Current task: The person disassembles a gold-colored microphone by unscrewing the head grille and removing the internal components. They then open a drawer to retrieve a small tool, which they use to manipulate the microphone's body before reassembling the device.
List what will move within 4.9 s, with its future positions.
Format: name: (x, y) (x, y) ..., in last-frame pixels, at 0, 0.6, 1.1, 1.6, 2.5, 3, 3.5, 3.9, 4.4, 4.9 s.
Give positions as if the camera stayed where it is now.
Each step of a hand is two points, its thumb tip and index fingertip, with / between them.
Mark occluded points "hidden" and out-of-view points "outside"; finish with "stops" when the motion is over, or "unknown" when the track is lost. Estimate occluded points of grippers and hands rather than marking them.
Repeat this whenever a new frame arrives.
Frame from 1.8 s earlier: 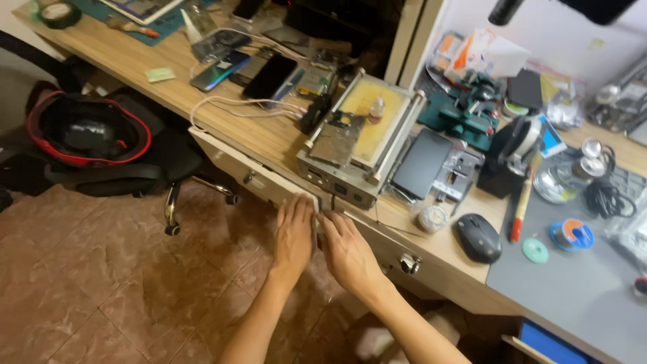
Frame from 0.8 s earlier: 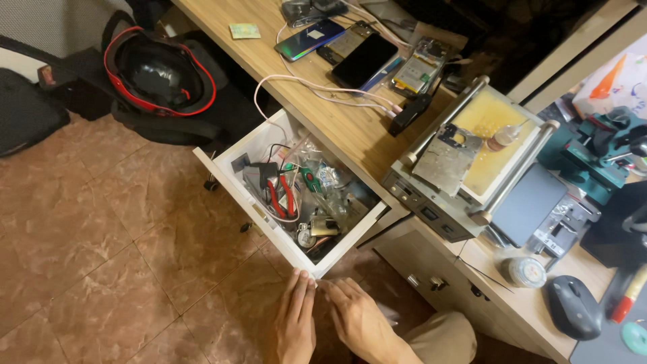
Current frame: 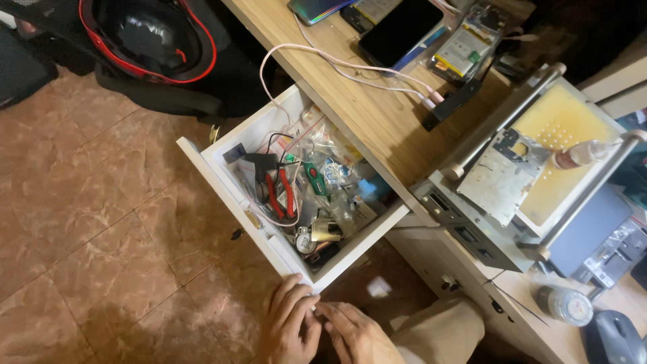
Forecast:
white drawer with red pliers and clutter: (298, 192) (293, 194) (293, 192) (297, 188) (339, 155) (335, 150) stops
white drawer with cardboard tool dividers: (460, 283) (460, 283) (460, 283) (460, 283) (460, 283) (467, 290) (450, 289) (455, 283) (433, 333) outside
left hand: (305, 310)/(317, 299) (295, 302)/(311, 296) (301, 305)/(289, 287) (303, 305)/(286, 280) (428, 282)/(413, 238) (502, 328)/(496, 317) (473, 292)/(472, 290) (477, 314)/(478, 323) outside outside/(446, 348)
right hand: (325, 328)/(317, 305) (315, 330)/(310, 308) (315, 340)/(314, 310) (466, 321)/(470, 303) (517, 348)/(506, 324) outside/(511, 356) outside/(504, 347) outside outside outside

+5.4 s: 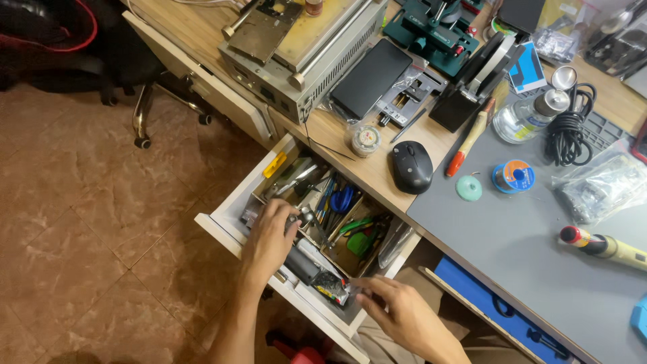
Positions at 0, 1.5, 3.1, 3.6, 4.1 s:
white drawer with cardboard tool dividers: (313, 238) (313, 238) (381, 225) (510, 260) hidden
left hand: (300, 226)/(297, 213) (356, 241)/(357, 223) unknown
right hand: (357, 297)/(349, 285) (409, 262)/(405, 246) (431, 278)/(422, 268) (585, 296)/(583, 284) outside

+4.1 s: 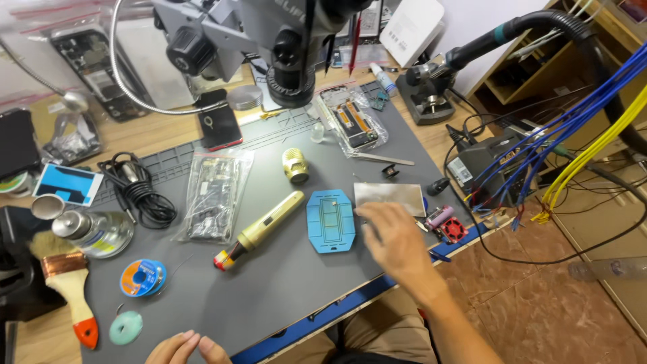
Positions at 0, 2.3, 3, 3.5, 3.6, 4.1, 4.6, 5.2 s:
blue-lined sliding tray: (349, 301) (391, 275) (392, 311) (387, 317) (387, 317) (391, 316) (382, 293) (395, 236)
gold microphone body: (260, 230) (260, 230) (260, 230) (260, 230) (260, 230) (260, 230) (260, 230) (277, 213)
small grey precision screwdriver: hidden hidden (371, 313) outside (363, 362) outside (374, 328) (349, 221)
right hand: (367, 227)/(358, 209) (368, 303)/(373, 313) outside (384, 359)/(383, 356) (387, 353)/(383, 353) outside (383, 336)/(380, 328) (347, 223)/(344, 209)

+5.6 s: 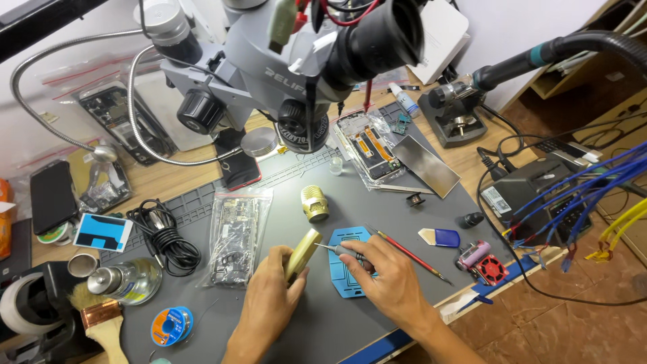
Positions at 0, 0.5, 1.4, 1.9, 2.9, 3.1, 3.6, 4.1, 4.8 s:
gold microphone body: (299, 258) (301, 258) (301, 260) (298, 260) (300, 260) (301, 261) (304, 265) (294, 277) (294, 276)
small grey precision screwdriver: (346, 252) (340, 253) (339, 249) (337, 249) (339, 250) (344, 250) (338, 251) (369, 256) (398, 225)
left hand: (305, 273)/(293, 259) (305, 274)/(293, 261) (306, 275)/(293, 265) (304, 273)/(289, 263) (303, 279)/(295, 247) (302, 279)/(297, 248) (311, 281)/(308, 247) (294, 264)/(304, 241) (294, 279)/(302, 235)
right hand: (344, 258)/(343, 246) (336, 259)/(337, 243) (332, 260)/(336, 241) (333, 258)/(336, 236) (331, 258)/(334, 245) (334, 254)/(337, 246) (323, 251)/(325, 243) (357, 259)/(356, 254) (390, 231)/(388, 214)

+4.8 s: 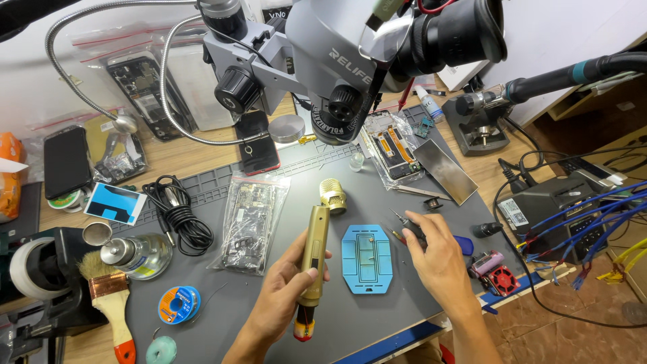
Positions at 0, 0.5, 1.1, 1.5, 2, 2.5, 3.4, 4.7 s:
gold microphone body: (312, 268) (315, 272) (312, 271) (300, 257) (310, 251) (368, 266) (310, 264) (308, 250)
small grey precision screwdriver: (412, 229) (409, 226) (408, 224) (410, 220) (401, 270) (417, 240) (390, 247) (393, 220)
left hand: (314, 270)/(322, 228) (316, 267)/(324, 230) (313, 265)/(319, 231) (289, 246)/(299, 227) (296, 251)/(294, 238) (332, 279)/(347, 284) (295, 242)/(326, 234) (297, 246)/(313, 243)
right hand: (407, 233)/(406, 216) (406, 230)/(404, 215) (401, 229)/(402, 212) (408, 229)/(410, 214) (384, 273)/(368, 237) (396, 233)/(381, 232) (375, 245)/(369, 230) (404, 228)/(404, 212)

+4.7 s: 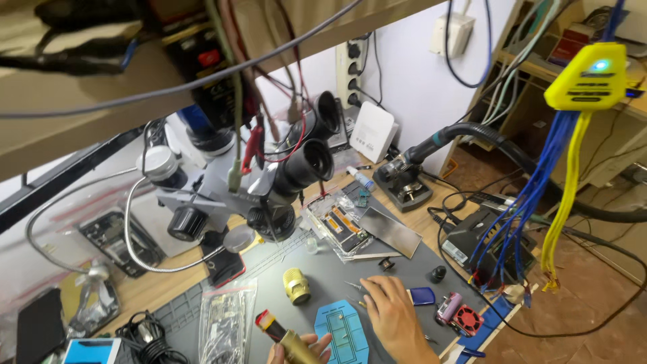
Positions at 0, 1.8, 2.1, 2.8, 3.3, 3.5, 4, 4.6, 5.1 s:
gold microphone body: (290, 345) (330, 361) (352, 344) (356, 334) (359, 327) (358, 325) (349, 334) (343, 354) (336, 340)
left hand: (278, 344)/(295, 336) (290, 349)/(306, 342) (315, 348)/(321, 339) (337, 363)/(327, 344) (332, 356)/(327, 346) (332, 352)/(331, 347) (338, 356)/(352, 345) (334, 360)/(335, 332) (330, 356)/(332, 327)
right hand: (366, 296)/(361, 280) outside/(354, 360) (371, 362)/(367, 333) (393, 294)/(377, 295) (386, 300)/(383, 289) (380, 303)/(380, 289) (353, 309)/(351, 296) outside/(331, 336) (348, 355)/(344, 336)

